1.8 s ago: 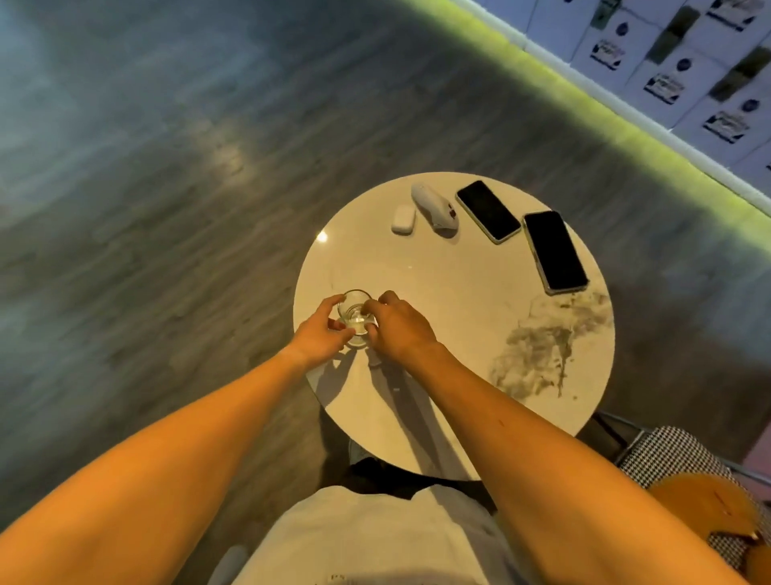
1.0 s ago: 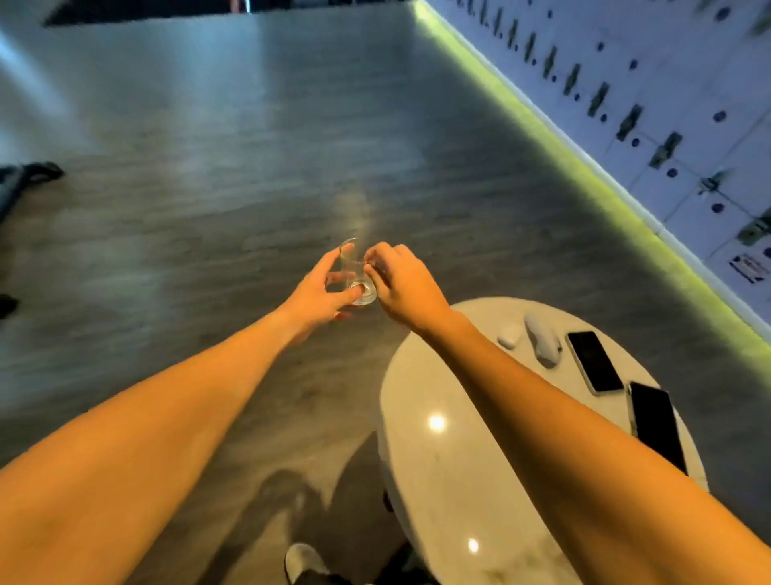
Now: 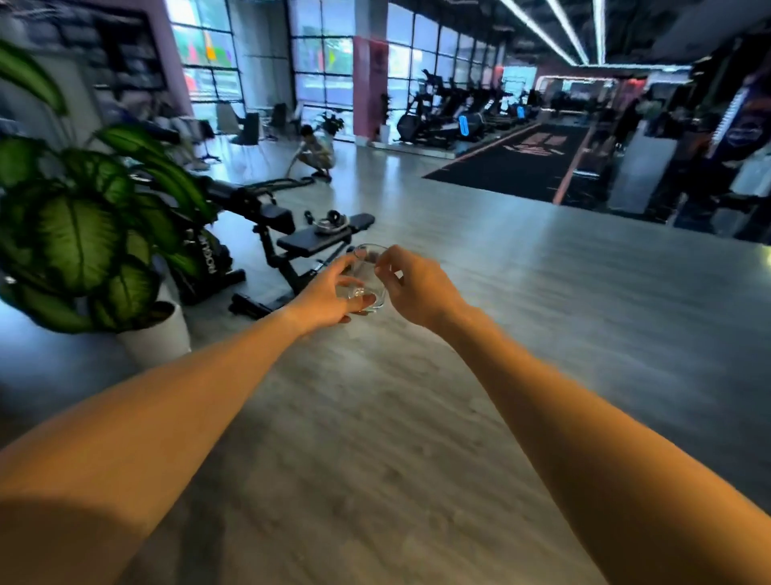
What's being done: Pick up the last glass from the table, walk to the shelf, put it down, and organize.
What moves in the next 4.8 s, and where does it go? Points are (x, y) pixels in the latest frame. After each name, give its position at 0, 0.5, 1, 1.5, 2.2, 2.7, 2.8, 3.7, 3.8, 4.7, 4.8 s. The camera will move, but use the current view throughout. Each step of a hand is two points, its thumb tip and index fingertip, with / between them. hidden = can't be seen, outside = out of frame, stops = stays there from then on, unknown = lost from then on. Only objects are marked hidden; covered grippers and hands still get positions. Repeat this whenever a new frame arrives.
clear drinking glass: (369, 279) (212, 204) (57, 161) outside outside outside outside hidden hidden hidden hidden
left hand: (379, 297)/(367, 251) (218, 217)/(200, 185) (72, 173)/(48, 147) outside outside outside outside unknown
right hand: (380, 269)/(380, 268) (214, 189)/(212, 194) (63, 147)/(61, 150) outside outside outside outside unknown

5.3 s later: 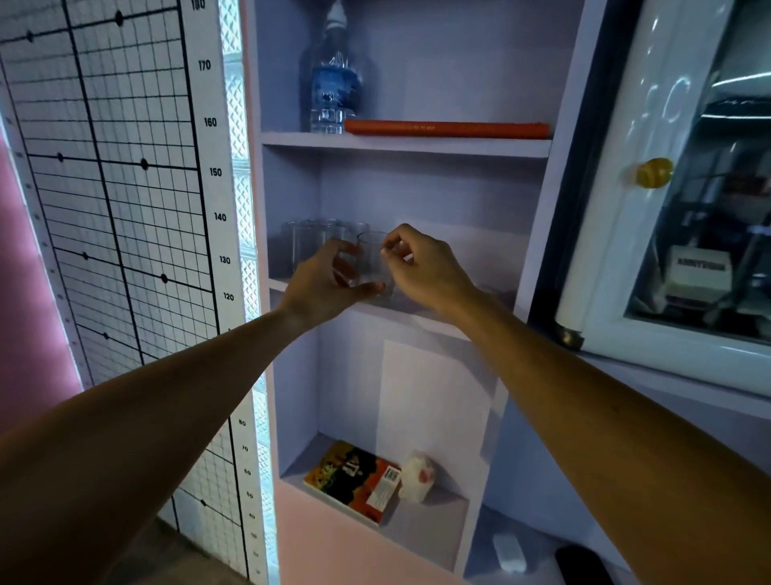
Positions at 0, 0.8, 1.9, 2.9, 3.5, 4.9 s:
clear drinking glass: (375, 264) (374, 255) (344, 258) (405, 255) (404, 256) (442, 262)
clear drinking glass: (301, 248) (301, 248) (301, 248) (301, 248) (303, 244) (316, 239)
left hand: (385, 289)/(359, 254) (373, 282)/(373, 263) (338, 274)/(331, 268) (394, 281)/(399, 260) (299, 268)/(299, 265) (436, 289)/(437, 269)
right hand: (386, 251)/(386, 251) (396, 264)/(390, 235) (341, 247)/(348, 246) (418, 258)/(428, 239) (306, 238)/(311, 227) (440, 263)/(451, 235)

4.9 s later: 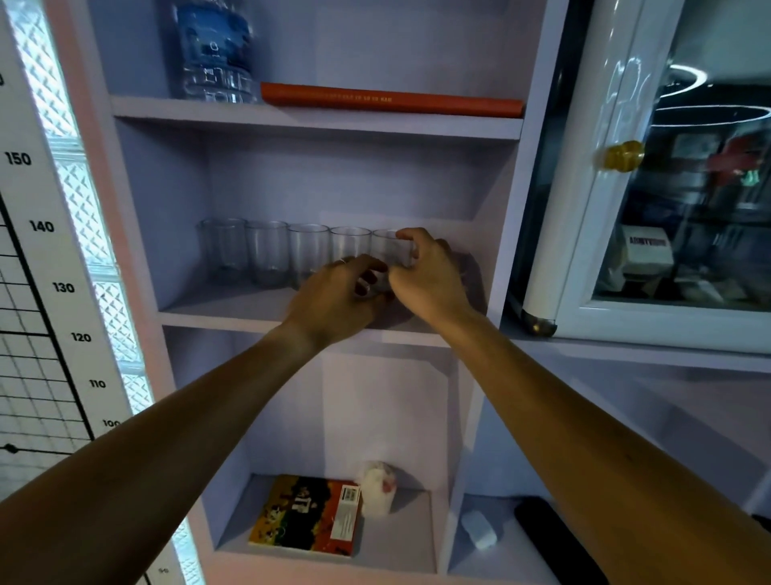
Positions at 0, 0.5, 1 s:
left hand: (391, 293)/(385, 269) (318, 275)/(293, 228) (291, 289)/(277, 227)
right hand: (392, 264)/(398, 229) (343, 276)/(354, 223) (331, 280)/(345, 219)

